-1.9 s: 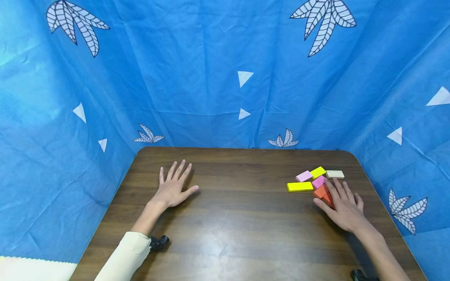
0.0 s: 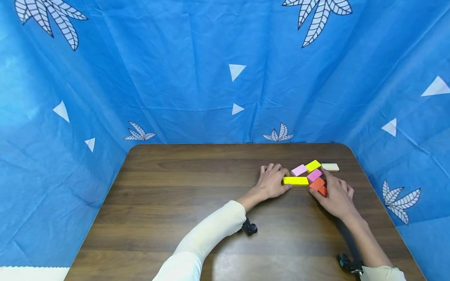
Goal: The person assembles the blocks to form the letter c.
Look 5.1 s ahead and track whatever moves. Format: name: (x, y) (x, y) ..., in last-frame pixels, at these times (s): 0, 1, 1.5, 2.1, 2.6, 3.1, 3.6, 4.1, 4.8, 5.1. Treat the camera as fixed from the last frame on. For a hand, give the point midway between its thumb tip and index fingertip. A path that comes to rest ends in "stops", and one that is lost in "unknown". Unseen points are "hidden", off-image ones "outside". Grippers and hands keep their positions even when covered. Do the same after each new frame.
long yellow block: (296, 180) (264, 176) (237, 170) (219, 172) (210, 173) (210, 177) stops
orange rectangular block: (317, 184) (315, 184) (300, 180) (282, 179) (273, 175) (265, 172) (262, 170) (254, 167) (238, 164) (233, 163)
left hand: (291, 182) (260, 178) (233, 173) (214, 174) (205, 177) (207, 177) (210, 179) (211, 181) stops
right hand: (319, 181) (317, 182) (301, 179) (283, 179) (273, 176) (263, 172) (260, 171) (252, 168) (236, 165) (231, 164)

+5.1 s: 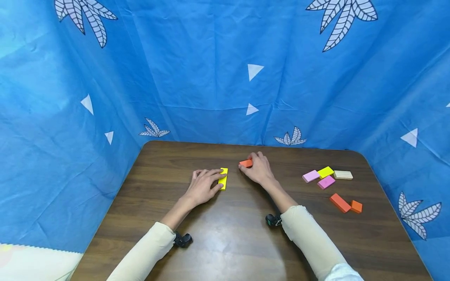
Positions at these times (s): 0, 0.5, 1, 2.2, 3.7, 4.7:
orange rectangular block: (246, 163) (236, 161) (231, 161) stops
light pink block: (311, 176) (311, 176) (311, 176) (311, 176) (311, 174) (308, 168)
right hand: (244, 164) (234, 162) (229, 161) (225, 161) (311, 175) (309, 168)

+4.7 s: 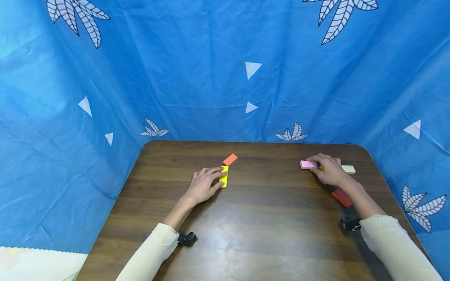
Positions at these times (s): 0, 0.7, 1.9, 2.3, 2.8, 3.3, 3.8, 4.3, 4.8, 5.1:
light pink block: (309, 165) (294, 159) (274, 157) (269, 155) (262, 153) (257, 154) (250, 154) (247, 154) (244, 154) (243, 153)
right hand: (310, 165) (295, 160) (275, 157) (270, 155) (263, 154) (256, 154) (250, 154) (247, 153) (244, 153) (243, 154)

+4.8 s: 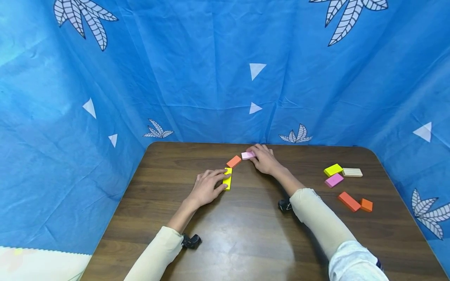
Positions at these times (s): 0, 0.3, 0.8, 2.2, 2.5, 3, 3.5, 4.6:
bright pink block: (334, 180) (334, 180) (334, 180) (336, 184) (337, 184) (335, 183) (333, 182) (316, 177)
right hand: (248, 155) (247, 155) (247, 155) (340, 183) (340, 186) (339, 185) (337, 184) (317, 180)

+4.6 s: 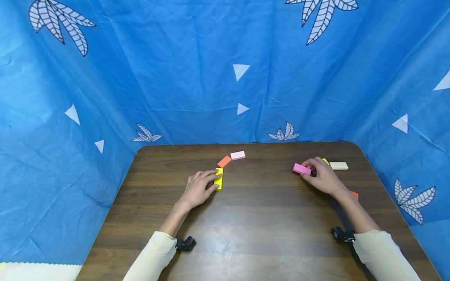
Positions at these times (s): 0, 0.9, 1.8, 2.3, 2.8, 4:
bright pink block: (302, 169) (279, 163) (264, 157) (259, 155) (254, 154) (252, 153)
right hand: (304, 173) (280, 164) (266, 158) (259, 156) (254, 155) (252, 154)

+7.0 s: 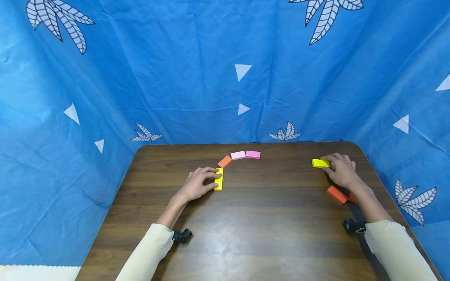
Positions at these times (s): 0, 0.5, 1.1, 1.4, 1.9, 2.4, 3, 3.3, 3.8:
short yellow block: (321, 163) (314, 162) (306, 169) (300, 174) (291, 179) (281, 179) (267, 182) (258, 184) (246, 189)
right hand: (324, 164) (317, 163) (308, 172) (302, 177) (293, 183) (283, 183) (268, 185) (259, 187) (248, 192)

